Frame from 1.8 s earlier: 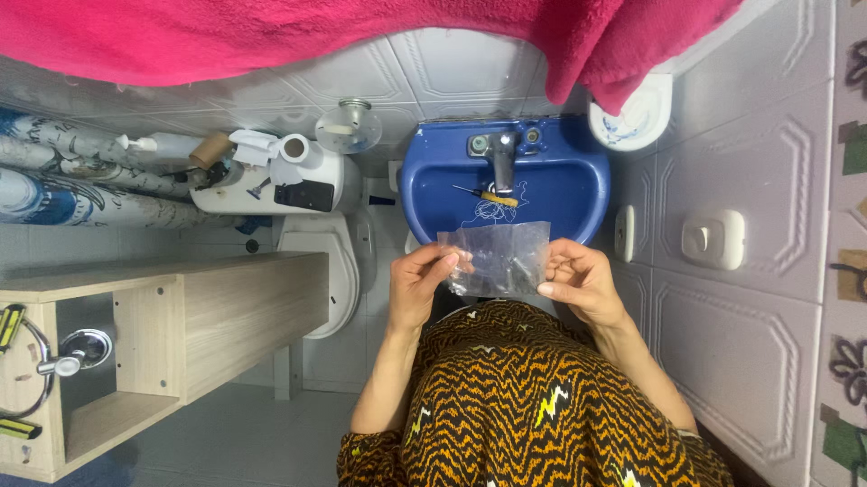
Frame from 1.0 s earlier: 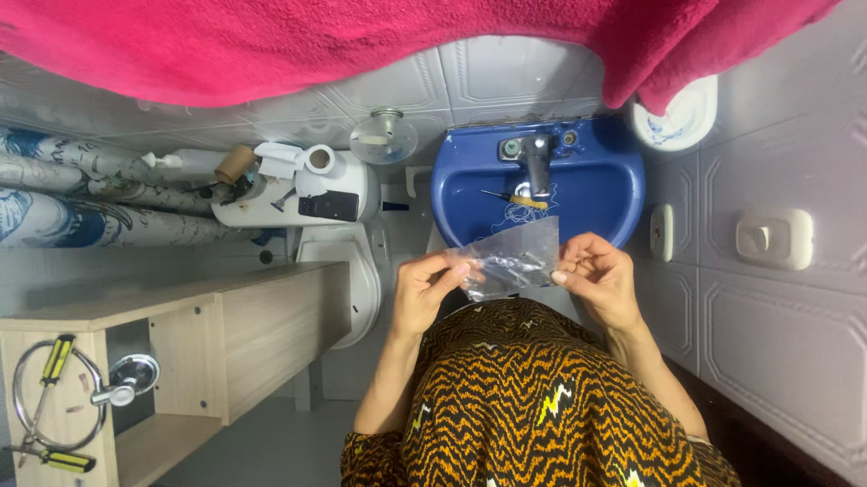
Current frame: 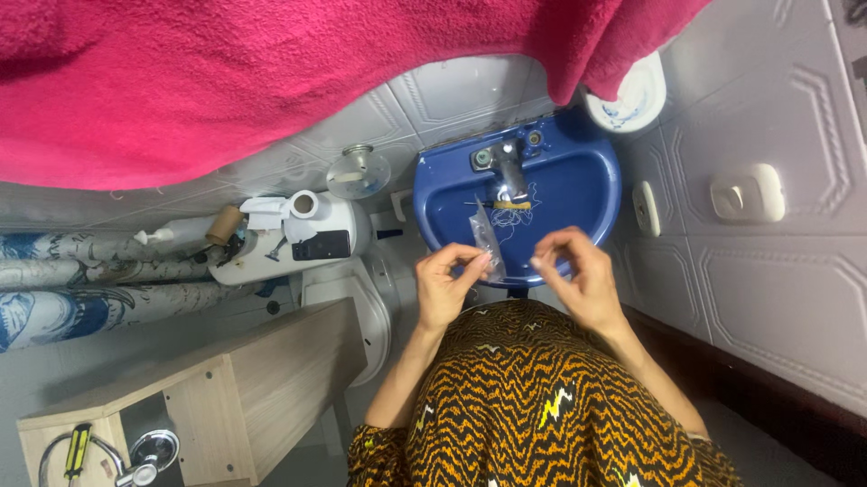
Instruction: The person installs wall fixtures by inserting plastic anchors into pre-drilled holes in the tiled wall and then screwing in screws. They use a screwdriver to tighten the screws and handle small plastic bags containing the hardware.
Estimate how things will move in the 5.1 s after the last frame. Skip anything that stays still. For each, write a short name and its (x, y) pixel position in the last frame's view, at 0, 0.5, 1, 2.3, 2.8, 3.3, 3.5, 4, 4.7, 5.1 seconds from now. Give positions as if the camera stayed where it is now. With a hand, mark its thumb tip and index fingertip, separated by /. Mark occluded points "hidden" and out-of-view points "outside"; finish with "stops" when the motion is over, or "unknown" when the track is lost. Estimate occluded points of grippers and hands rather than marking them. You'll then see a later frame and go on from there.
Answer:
small clear plastic bag: (486, 243) (491, 233) (493, 240) (482, 247) (480, 243) (495, 237) (490, 242) (503, 247) (502, 245) (504, 238)
left hand: (486, 256)/(486, 254) (503, 248)/(498, 247) (482, 259)/(459, 213) (495, 255)/(470, 237) (491, 248)/(462, 228) (494, 249)/(479, 230) (478, 236)/(475, 242) (474, 232)/(489, 235) (489, 253)/(488, 248) (483, 250)/(481, 240)
right hand: (534, 262)/(540, 247) (499, 278)/(512, 254) (535, 254)/(527, 248) (512, 256)/(511, 250) (513, 254)/(511, 246) (521, 248)/(528, 241) (522, 243)/(524, 241) (518, 261)/(519, 250) (522, 265)/(505, 255) (533, 261)/(517, 237)

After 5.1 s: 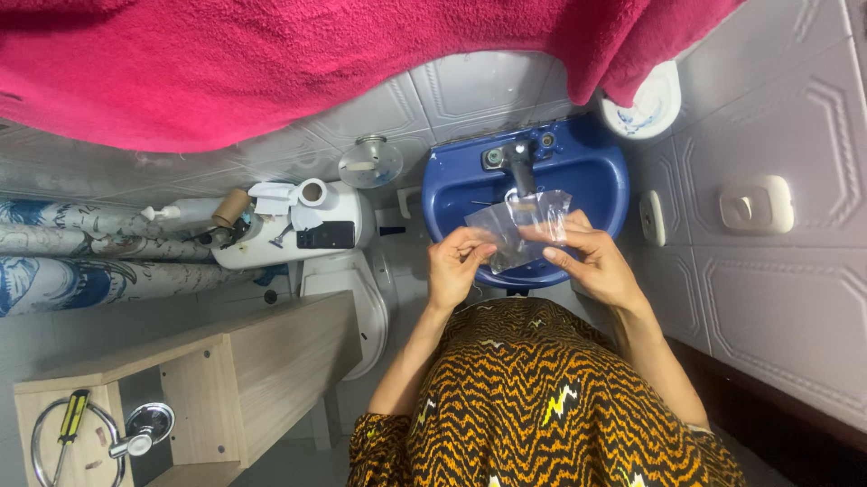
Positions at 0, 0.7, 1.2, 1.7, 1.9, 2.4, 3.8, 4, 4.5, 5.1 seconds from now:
small clear plastic bag: (516, 230) (513, 229) (483, 229) (368, 180) (366, 164) (371, 158) (366, 145) stops
gray plastic wall anchor: hidden hidden (512, 208) (480, 215) (468, 212) (463, 219) (386, 325) (367, 333) (237, 401) (106, 427)
left hand: (491, 245)/(490, 234) (489, 245)/(488, 237) (468, 242)/(467, 235) (366, 203)/(362, 200) (361, 179)/(356, 178) (372, 171)/(344, 162) (377, 334)/(368, 333) (361, 343)/(352, 342) (241, 406)/(219, 412) (159, 478)/outside
right hand: (543, 255)/(529, 231) (546, 260)/(536, 228) (522, 223)/(523, 204) (486, 212)/(495, 201) (474, 214)/(479, 204) (458, 230)/(457, 211) (401, 313)/(392, 306) (382, 322)/(372, 316) (250, 381)/(235, 378) (117, 421)/(92, 415)

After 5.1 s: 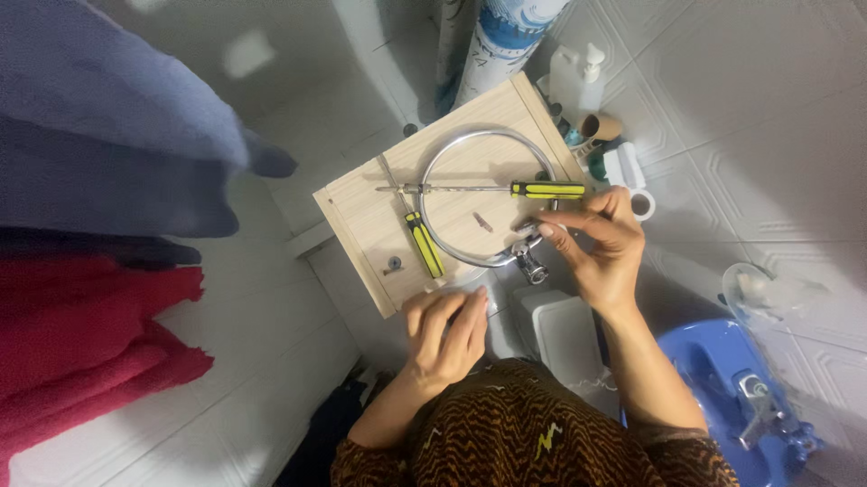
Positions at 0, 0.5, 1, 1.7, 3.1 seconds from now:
gray plastic wall anchor: (528, 225) (541, 287) (394, 411) outside hidden
left hand: (485, 299)/(480, 292) (447, 321)/(440, 318) (365, 412)/(356, 414) outside outside
right hand: (539, 234)/(549, 212) (552, 285)/(563, 272) (413, 411)/(407, 394) outside unknown

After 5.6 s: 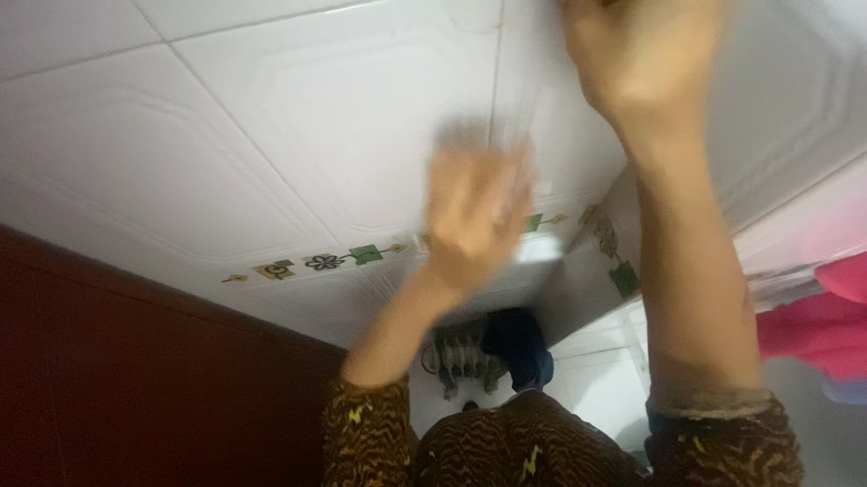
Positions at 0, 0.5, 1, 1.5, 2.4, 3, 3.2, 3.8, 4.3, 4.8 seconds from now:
left hand: (532, 181)/(527, 151) outside (509, 6)/outside (499, 13)/outside (500, 40)/(502, 18) (478, 100)/(478, 87) (478, 102)/(477, 88) (482, 114)/(486, 98) stops

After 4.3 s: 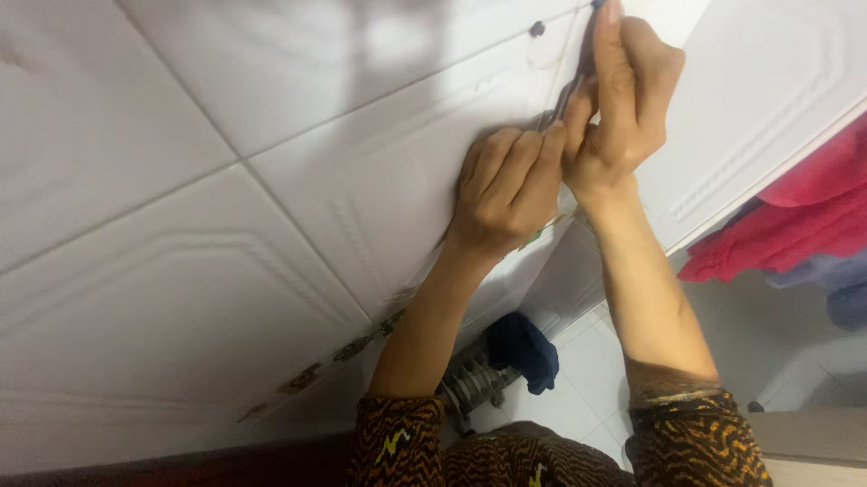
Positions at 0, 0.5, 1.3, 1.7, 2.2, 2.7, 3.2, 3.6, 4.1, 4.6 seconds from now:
left hand: (544, 140)/(554, 123) (543, 139)/(553, 123) (540, 139)/(541, 139) (544, 140)/(541, 140) (544, 144)/(545, 141) (546, 136)/(553, 122) (547, 141)/(551, 121) (545, 141)/(548, 126) (545, 141)/(544, 143) (544, 141)/(541, 148)
right hand: (596, 78)/(610, 17) (600, 83)/(626, 22) (548, 25)/(564, 27) (550, 26)/(560, 28) (556, 37)/(567, 36) (559, 20)/(551, 24) (564, 34)/(556, 25) (547, 34)/(560, 17) (536, 15)/(560, 21) (547, 17)/(563, 24)

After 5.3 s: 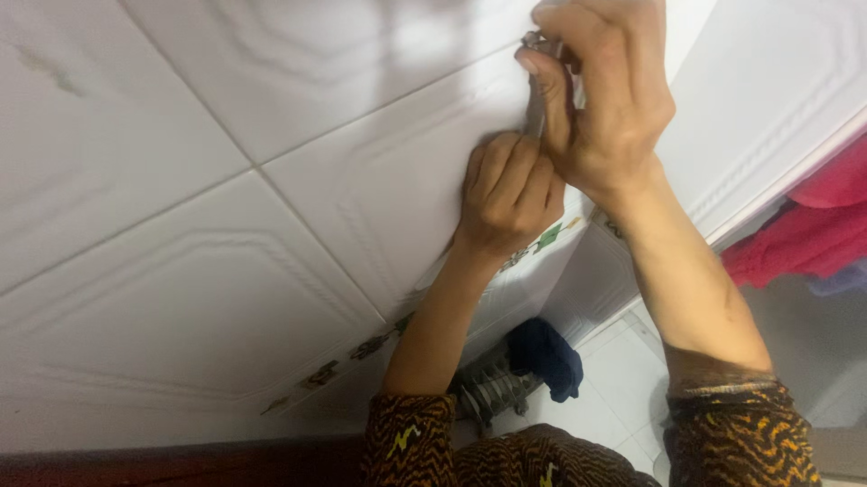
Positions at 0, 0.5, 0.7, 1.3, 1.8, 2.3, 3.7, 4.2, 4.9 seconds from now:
small brown wall anchor fragment: (534, 41) (533, 40) (594, 83) (725, 332) outside outside hidden hidden hidden
left hand: (545, 151)/(540, 156) (544, 153)/(541, 148) (549, 145)/(552, 133) (676, 268)/(681, 248) (833, 460)/(859, 447) outside outside outside outside
right hand: (528, 39)/(551, 27) (567, 42)/(569, 32) (605, 73)/(621, 73) (738, 336)/(744, 329) outside outside outside outside outside

